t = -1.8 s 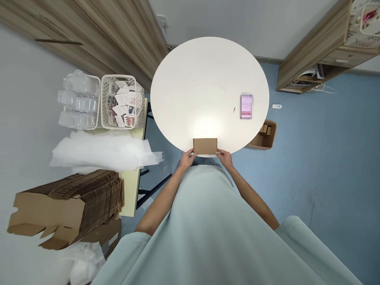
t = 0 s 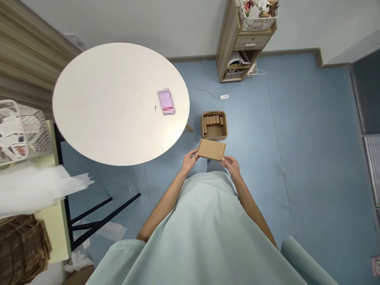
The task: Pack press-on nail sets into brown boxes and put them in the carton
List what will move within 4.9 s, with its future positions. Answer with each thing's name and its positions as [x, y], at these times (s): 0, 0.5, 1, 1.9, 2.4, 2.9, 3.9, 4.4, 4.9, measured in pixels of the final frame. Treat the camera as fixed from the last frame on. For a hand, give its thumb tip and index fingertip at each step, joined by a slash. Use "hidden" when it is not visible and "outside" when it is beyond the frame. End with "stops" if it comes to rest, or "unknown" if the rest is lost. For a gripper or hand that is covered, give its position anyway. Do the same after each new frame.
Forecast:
small brown cardboard box: [211, 150] [226, 129] [217, 122] [207, 126] [208, 127] [208, 127] hidden hidden hidden
left hand: [200, 151]/[200, 150] [220, 136]/[218, 133] [218, 127]/[217, 127] [206, 127]/[206, 127] [208, 129]/[208, 129] [217, 125]/[217, 126] [196, 142]/[195, 137] [121, 202]/[127, 189] [44, 242]/[61, 224]
right hand: [222, 157]/[224, 158] [232, 133]/[234, 133] [219, 127]/[220, 126] [207, 130]/[208, 129] [211, 131]/[210, 131] [226, 127]/[226, 127] [217, 131]/[217, 130] [154, 184]/[161, 176] [50, 219]/[69, 206]

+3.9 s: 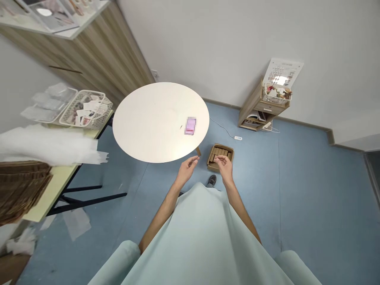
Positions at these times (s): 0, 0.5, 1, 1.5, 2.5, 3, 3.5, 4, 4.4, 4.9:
card of pink-brown press-on nails: hidden hidden hidden hidden [81, 125] [64, 120] [48, 108] stops
left hand: [197, 160]/[199, 157] [125, 181]/[133, 174] [61, 187]/[76, 180] [38, 149]/[53, 149] [79, 125]/[81, 123] [62, 119]/[65, 119] [44, 110]/[60, 116] [30, 100]/[69, 111] [36, 104]/[55, 111] [36, 106]/[44, 105]
right hand: [216, 158]/[217, 158] [153, 179]/[160, 175] [80, 170]/[93, 169] [51, 135]/[65, 138] [41, 121]/[59, 126] [35, 114]/[52, 119] [39, 97]/[58, 108] [41, 95]/[58, 106] [51, 98]/[66, 104] [51, 101]/[63, 109]

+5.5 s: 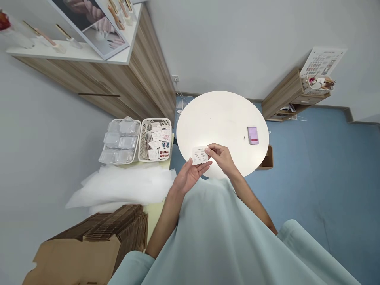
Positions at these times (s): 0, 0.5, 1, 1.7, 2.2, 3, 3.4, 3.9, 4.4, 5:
card of pink-brown press-on nails: [200, 155] [199, 153] [202, 153] [202, 154] [201, 153] [202, 155] [203, 151] [213, 153] [212, 160] [199, 156]
left hand: [193, 157]/[203, 152] [203, 159]/[192, 149] [197, 157]/[193, 154] [201, 159]/[203, 152] [199, 157]/[193, 151] [198, 152]/[200, 152] [205, 155]/[199, 143] [215, 153]/[211, 146] [217, 155]/[219, 147] [197, 151]/[193, 151]
right hand: [205, 148]/[204, 153] [202, 151]/[204, 154] [207, 148]/[208, 153] [208, 149]/[207, 149] [207, 149]/[208, 152] [209, 156]/[206, 158] [216, 153]/[215, 144] [222, 150]/[221, 140] [223, 155]/[221, 156] [205, 151]/[206, 154]

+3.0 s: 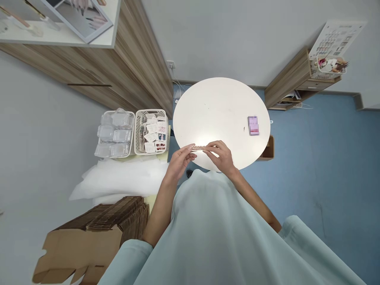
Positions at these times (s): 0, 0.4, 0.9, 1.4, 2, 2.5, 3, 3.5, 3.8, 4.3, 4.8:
card of pink-brown press-on nails: [199, 148] [200, 143] [210, 145] [210, 152] [197, 148] [193, 149] stops
clear hinged plastic case: [122, 118] [122, 118] [122, 118] [122, 118] [122, 118] [122, 118] [122, 118] [121, 117] [126, 118] [136, 116] [191, 146]
left hand: [192, 146]/[195, 145] [200, 149]/[193, 136] [210, 147]/[207, 139] [214, 148]/[215, 140] [193, 144]/[188, 144] [181, 148]/[181, 142] [128, 145]/[126, 139] [121, 120]/[105, 109] [125, 119]/[114, 111] [136, 123]/[122, 111] [190, 152]/[188, 139]
right hand: [204, 150]/[201, 151] [211, 147]/[210, 137] [217, 144]/[216, 133] [220, 148]/[218, 149] [201, 143]/[203, 147] [195, 150]/[197, 148] [171, 150]/[174, 149] [159, 153]/[164, 151] [163, 154]/[166, 152] [164, 150]/[167, 149] [184, 151]/[184, 137]

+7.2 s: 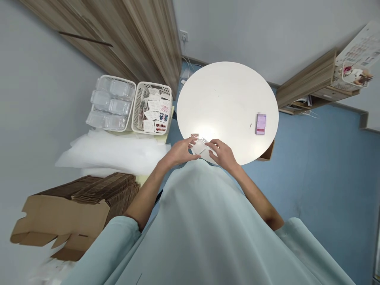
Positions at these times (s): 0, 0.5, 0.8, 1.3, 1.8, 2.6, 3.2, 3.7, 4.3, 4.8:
card of pink-brown press-on nails: [194, 136] [194, 136] [194, 136] [195, 137] [196, 140] [214, 132] [205, 146] [203, 149] [204, 155] [207, 152]
clear hinged plastic case: [201, 149] [207, 143] [201, 141] [172, 138] [163, 144] [195, 136] [204, 138] [203, 139] [204, 146] [207, 144]
left hand: [202, 157]/[200, 139] [201, 143]/[197, 131] [196, 140]/[197, 139] [167, 138]/[168, 139] [159, 145]/[161, 145] [191, 134]/[189, 134] [200, 135]/[197, 135] [198, 137]/[196, 136] [199, 143]/[200, 142] [200, 148]/[201, 147]
right hand: [209, 151]/[204, 146] [210, 137]/[211, 143] [204, 135]/[206, 141] [196, 138]/[198, 131] [199, 140]/[198, 136] [218, 131]/[220, 131] [210, 142]/[210, 142] [207, 146]/[205, 144] [211, 127]/[211, 135] [215, 125]/[213, 130]

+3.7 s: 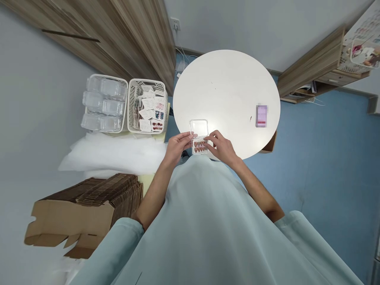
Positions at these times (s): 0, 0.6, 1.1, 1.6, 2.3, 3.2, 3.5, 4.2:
card of pink-brown press-on nails: [201, 146] [202, 153] [205, 150] [203, 143] [202, 138] [195, 137] stops
left hand: [195, 135]/[193, 133] [196, 141]/[197, 139] [197, 146]/[199, 145] [194, 140]/[197, 139] [196, 138]/[197, 132] [193, 141]/[190, 138] [194, 142]/[191, 140] [158, 152]/[160, 156]
right hand: [204, 143]/[203, 141] [208, 124]/[208, 132] [211, 121]/[210, 126] [211, 150]/[209, 145] [205, 142]/[209, 148] [195, 140]/[199, 145] [198, 143]/[199, 145] [174, 151]/[174, 151]

